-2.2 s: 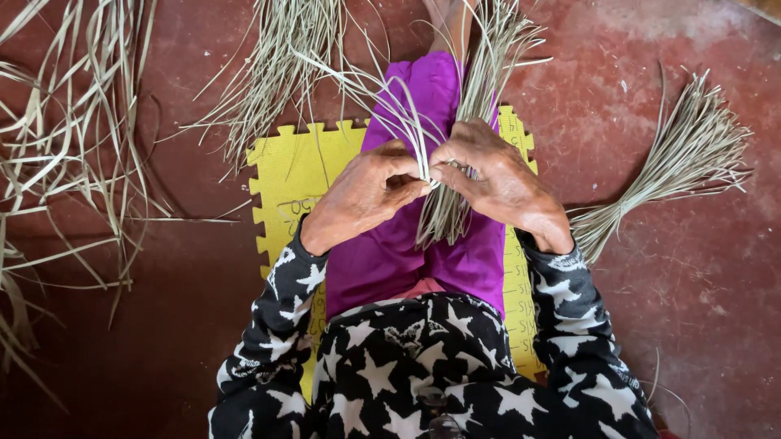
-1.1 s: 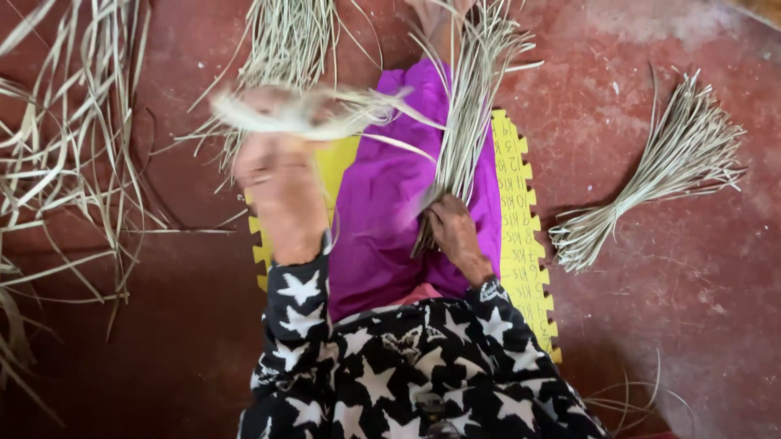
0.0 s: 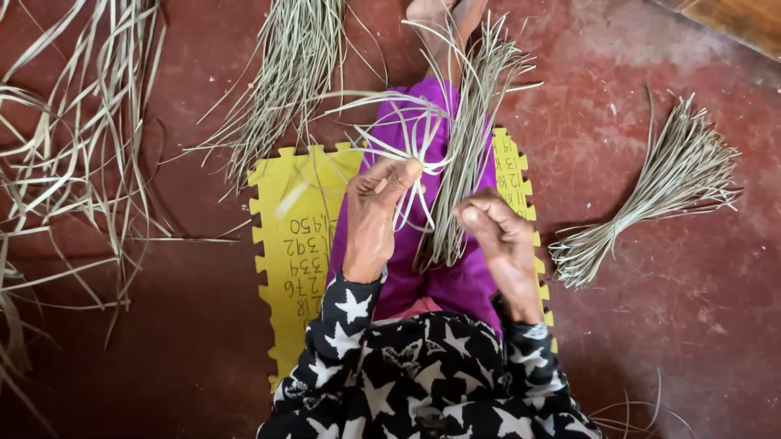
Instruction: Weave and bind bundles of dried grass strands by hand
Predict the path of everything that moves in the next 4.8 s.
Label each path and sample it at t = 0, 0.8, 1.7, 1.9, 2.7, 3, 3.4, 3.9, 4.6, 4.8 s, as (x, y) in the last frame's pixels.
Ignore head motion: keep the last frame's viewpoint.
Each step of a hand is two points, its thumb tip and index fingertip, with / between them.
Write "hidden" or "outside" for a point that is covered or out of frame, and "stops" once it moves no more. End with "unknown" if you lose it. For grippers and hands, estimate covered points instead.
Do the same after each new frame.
right hand: (470, 214)/(454, 206) (456, 190)/(443, 169) (451, 208)/(444, 181) (448, 223)/(453, 193) (451, 188)/(439, 171) (472, 204)/(461, 194) (453, 186)/(429, 180) (446, 187)/(431, 178) (449, 183)/(426, 176) (444, 184)/(420, 183)

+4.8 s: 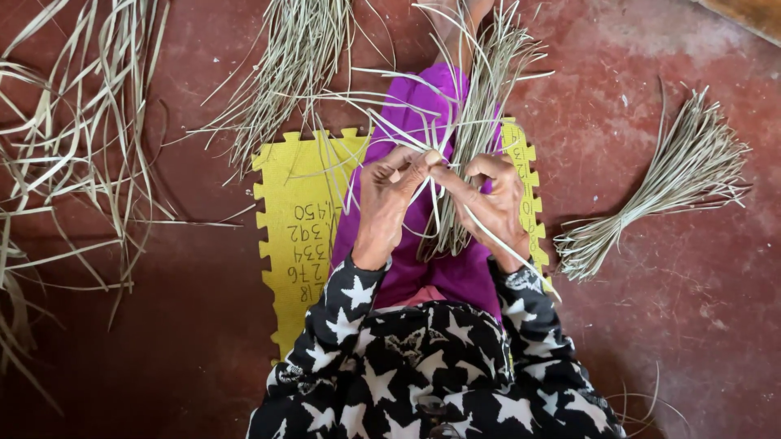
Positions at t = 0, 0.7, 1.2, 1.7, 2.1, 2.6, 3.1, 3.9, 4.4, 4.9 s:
bunch of interwoven pale grass strips: (437, 155) (440, 156) (446, 161) (439, 169) (437, 168) (436, 173) (435, 177) (432, 173) (424, 165) (419, 162)
left hand: (438, 158)/(440, 154) (439, 159)/(437, 149) (444, 164)/(443, 151) (433, 175)/(434, 181) (432, 174)/(434, 174) (428, 173)/(430, 167) (429, 176)/(428, 171) (426, 177)/(424, 168) (444, 171)/(434, 160) (435, 243)/(402, 222)
right hand: (455, 172)/(431, 170) (434, 202)/(426, 196) (436, 196)/(431, 193) (428, 177)/(418, 155) (450, 161)/(449, 164) (476, 163)/(470, 161) (456, 159)/(432, 148) (482, 150)/(460, 141) (560, 137)/(507, 140) (546, 113)/(495, 118)

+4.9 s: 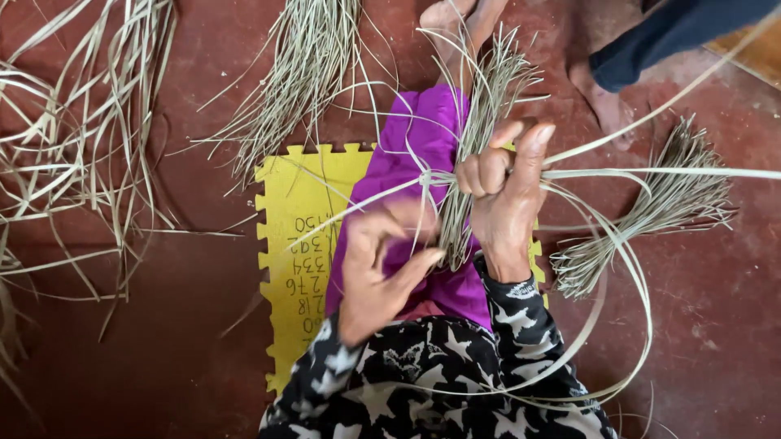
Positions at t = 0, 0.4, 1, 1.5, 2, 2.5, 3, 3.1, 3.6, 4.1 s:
bunch of interwoven pale grass strips: (427, 178) (440, 187) (438, 208) (441, 205) (444, 192) (445, 198) (430, 205) (429, 207) (430, 213) (414, 209)
left hand: (441, 257)/(410, 236) (468, 193)/(443, 141) (449, 239)/(439, 205) (434, 220)/(438, 213) (443, 211)/(445, 196) (442, 218)/(446, 203) (435, 220)/(432, 215) (433, 215)/(435, 199) (416, 228)/(426, 223) (410, 224)/(408, 218)
right hand: (549, 135)/(500, 138) (552, 149)/(498, 152) (584, 112)/(542, 112) (558, 110)/(521, 60) (460, 220)/(463, 203) (453, 213)/(448, 204) (456, 207)/(451, 198) (447, 210)/(463, 192) (400, 234)/(403, 182) (482, 143)/(454, 161)

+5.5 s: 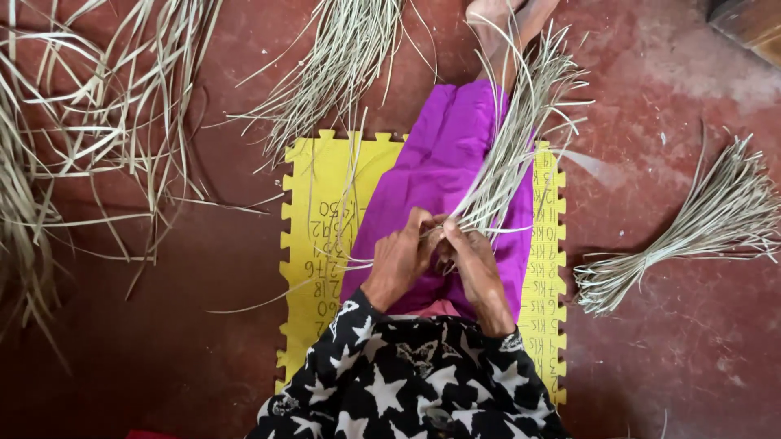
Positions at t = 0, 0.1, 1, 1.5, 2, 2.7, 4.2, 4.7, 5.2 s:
bunch of interwoven pale grass strips: (438, 229) (438, 232) (439, 237) (444, 237) (441, 253) (447, 253) (473, 199) (472, 226) (462, 212)
left hand: (443, 238)/(431, 230) (440, 239)/(431, 233) (434, 250)/(434, 241) (440, 247)/(443, 244) (436, 260)/(434, 260) (436, 263)/(438, 256) (459, 208)/(485, 201) (460, 228)/(465, 225) (442, 205)/(459, 198)
right hand: (447, 224)/(438, 232) (452, 224)/(444, 220) (468, 214)/(451, 222) (490, 208)/(470, 216) (526, 213)/(559, 191) (475, 224)/(490, 192) (479, 219)/(472, 214) (465, 233)/(473, 226) (463, 219)/(465, 214)

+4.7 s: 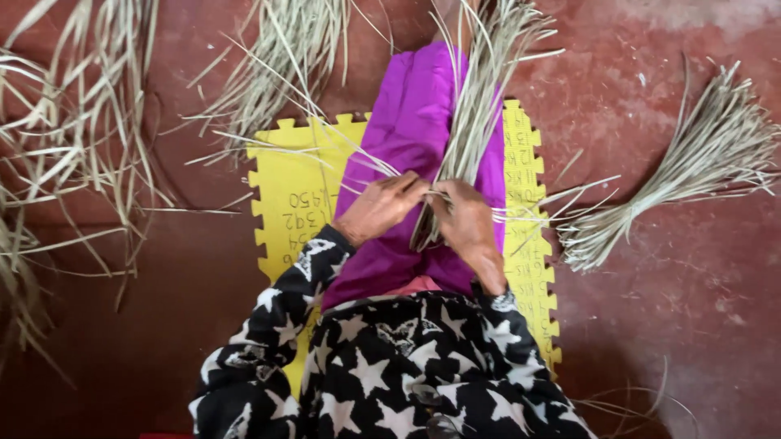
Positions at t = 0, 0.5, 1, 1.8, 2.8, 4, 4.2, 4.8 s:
bunch of interwoven pale grass strips: (431, 191) (417, 179) (417, 177) (422, 179) (414, 179) (414, 184) (414, 184) (411, 174)
left hand: (418, 196)/(423, 191) (398, 173)/(414, 163) (393, 170)/(410, 172) (338, 53)/(348, 54) (404, 181)/(416, 174) (400, 184)/(420, 173) (396, 184)/(417, 167) (394, 175)/(416, 154)
right hand: (424, 200)/(431, 191) (419, 186)/(421, 181) (417, 184)/(422, 184) (429, 185)/(426, 182) (415, 195)/(418, 197) (440, 177)/(449, 181) (429, 202)/(446, 202) (461, 178)/(454, 179)

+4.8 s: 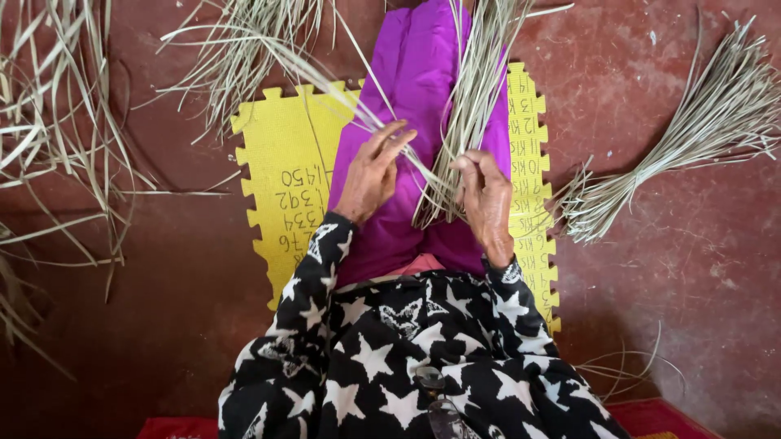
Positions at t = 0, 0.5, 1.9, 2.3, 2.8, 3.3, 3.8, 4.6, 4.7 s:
bunch of interwoven pale grass strips: (410, 155) (426, 162) (397, 147) (398, 148) (401, 147) (399, 145) (398, 145) (394, 142) (393, 141)
left hand: (391, 156)/(415, 133) (443, 158)/(438, 154) (402, 160)/(388, 153) (396, 156)/(392, 155) (398, 153)/(397, 150) (395, 152)/(396, 151) (393, 153)/(395, 151) (390, 149)/(382, 149) (389, 149)/(381, 144)
right hand: (463, 159)/(456, 160) (443, 176)/(442, 172) (405, 151)/(398, 149) (406, 150)/(397, 148) (403, 149)/(403, 145) (415, 157)/(404, 143) (404, 150)/(390, 134) (406, 147)/(400, 144) (407, 147)/(399, 144)

